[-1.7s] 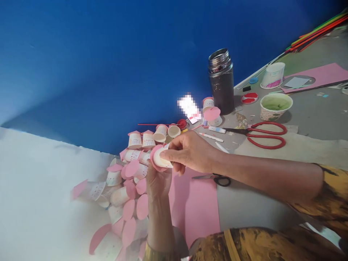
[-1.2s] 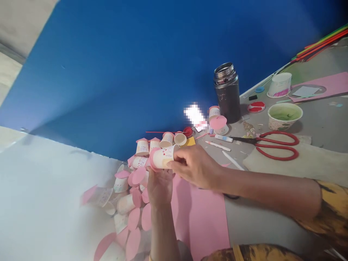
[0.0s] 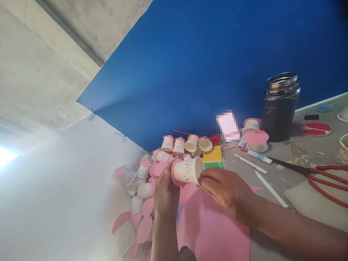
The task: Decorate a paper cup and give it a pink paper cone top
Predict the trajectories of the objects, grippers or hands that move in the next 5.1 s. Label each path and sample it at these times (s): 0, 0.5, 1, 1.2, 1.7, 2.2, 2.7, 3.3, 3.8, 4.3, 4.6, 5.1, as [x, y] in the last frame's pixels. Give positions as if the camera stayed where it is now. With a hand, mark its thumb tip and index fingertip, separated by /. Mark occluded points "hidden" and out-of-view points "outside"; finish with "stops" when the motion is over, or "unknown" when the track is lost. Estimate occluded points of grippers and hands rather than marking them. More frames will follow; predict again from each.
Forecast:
decorated white paper cup: [189, 170] [192, 171] [191, 174] [192, 173] [191, 176] [191, 180] [192, 180] [191, 181] [196, 174] [195, 176] stops
left hand: [169, 167]/[175, 158] [170, 171]/[174, 160] [168, 172]/[172, 161] [170, 173]/[172, 162] [167, 175]/[173, 162] [168, 174]/[174, 162] [167, 175]/[176, 164] [171, 172]/[174, 162] [169, 172]/[176, 164] [169, 185]/[181, 175] [172, 185]/[180, 178] [184, 185]/[178, 170]
right hand: [206, 183]/[204, 192] [197, 179]/[209, 189] [196, 180]/[210, 191] [201, 180]/[211, 190] [207, 193]/[203, 204] [207, 201]/[202, 215] [208, 201]/[202, 214] [206, 206]/[195, 206] [210, 191]/[209, 205] [211, 195]/[207, 208] stops

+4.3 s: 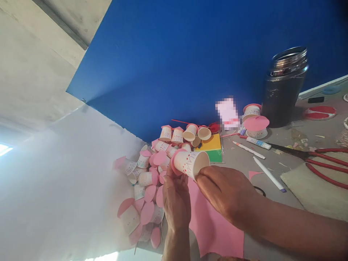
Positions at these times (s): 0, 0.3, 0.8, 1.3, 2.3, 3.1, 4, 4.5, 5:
decorated white paper cup: [192, 163] [193, 165] [193, 165] [190, 168] [192, 168] [187, 165] stops
pink paper cone top: [174, 161] [175, 162] [175, 161] [172, 165] [176, 162] [174, 165] [171, 171] stops
left hand: [166, 172]/[179, 162] [170, 173]/[178, 165] [182, 172]/[176, 158] [164, 163]/[172, 151] [170, 164]/[176, 156] [163, 165]/[172, 154] [160, 168]/[167, 157] [162, 171]/[163, 158] [164, 171]/[165, 160]
right hand: [208, 180]/[204, 192] [208, 182]/[202, 192] [207, 182]/[202, 191] [206, 187]/[200, 195] [207, 185]/[200, 194] [198, 174]/[208, 187] [197, 169]/[209, 179] [197, 175]/[204, 186] [196, 174]/[205, 184]

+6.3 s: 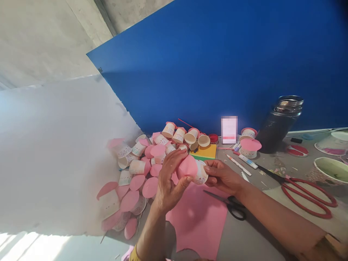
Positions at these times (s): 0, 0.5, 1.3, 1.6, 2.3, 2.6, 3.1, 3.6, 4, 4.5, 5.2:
decorated white paper cup: [201, 172] [207, 171] [220, 182] [220, 184] [218, 198] stops
pink paper cone top: [187, 168] [194, 167] [216, 171] [217, 173] [214, 171] [215, 173] [214, 174] [215, 181] [216, 182] [217, 184] [218, 184]
left hand: [191, 175]/[188, 154] [194, 176]/[191, 154] [217, 175]/[215, 163] [220, 178]/[217, 164] [209, 171]/[205, 160] [213, 177]/[206, 160] [211, 176]/[205, 161] [212, 179]/[207, 167] [212, 179]/[208, 171] [218, 194]/[217, 173] [219, 187]/[218, 174]
right hand: [206, 168]/[206, 174] [210, 164]/[212, 167] [225, 164]/[226, 171] [220, 168]/[228, 174] [222, 169]/[227, 173] [221, 172]/[222, 171] [219, 179]/[217, 170] [219, 174]/[219, 169] [220, 176]/[220, 174] [221, 179]/[220, 176] [224, 175]/[225, 178]

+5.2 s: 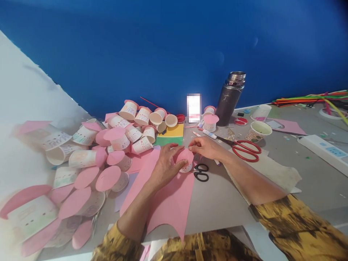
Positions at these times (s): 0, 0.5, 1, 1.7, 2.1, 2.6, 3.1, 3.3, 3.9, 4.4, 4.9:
decorated white paper cup: [186, 167] [186, 167] [186, 167] [184, 170] [185, 170] [187, 167] [187, 158] [187, 159] [186, 157] [185, 155] [184, 152]
pink paper cone top: [184, 157] [183, 158] [184, 159] [184, 159] [184, 159] [184, 156] [184, 149] stops
left hand: [185, 160]/[184, 148] [176, 149]/[176, 147] [178, 151]/[176, 147] [178, 151]/[175, 148] [176, 152]/[175, 147] [189, 167]/[176, 137] [188, 158]/[178, 133] [185, 159]/[183, 138] [179, 149]/[182, 143] [181, 149]/[182, 142] [179, 139]/[178, 146]
right hand: [189, 148]/[191, 151] [187, 146]/[187, 149] [186, 148]/[185, 149] [183, 164]/[181, 151] [183, 164]/[181, 152] [183, 161]/[182, 151] [185, 153]/[184, 143] [186, 152]/[185, 143] [186, 152]/[185, 142] stops

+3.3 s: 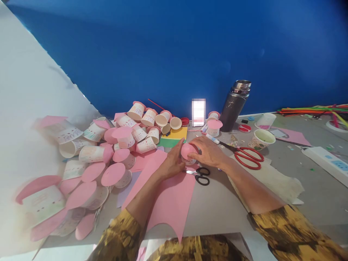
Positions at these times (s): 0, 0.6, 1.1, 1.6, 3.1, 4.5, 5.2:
decorated white paper cup: [190, 161] [189, 159] [188, 157] [188, 156] [188, 156] [190, 156] [192, 154]
left hand: [188, 161]/[186, 140] [183, 151]/[185, 145] [184, 151]/[185, 144] [182, 142]/[182, 148] [187, 140]/[182, 146] [190, 153]/[190, 149] [190, 152]/[193, 144]
right hand: [189, 154]/[189, 146] [189, 154]/[188, 144] [187, 155]/[187, 141] [188, 155]/[186, 143] [189, 155]/[187, 145] [193, 147]/[187, 142] [193, 158]/[190, 134]

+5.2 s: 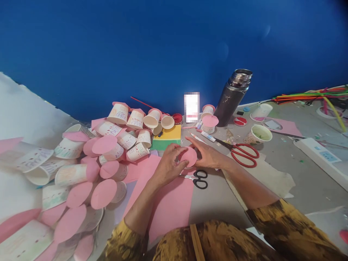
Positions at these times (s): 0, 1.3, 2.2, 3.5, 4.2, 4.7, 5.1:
left hand: [187, 161]/[189, 150] [189, 161]/[189, 149] [190, 162]/[188, 148] [181, 158]/[179, 147] [184, 161]/[182, 149] [188, 162]/[186, 148] [189, 162]/[186, 149]
right hand: [190, 164]/[185, 138] [194, 151]/[188, 145] [190, 159]/[186, 152] stops

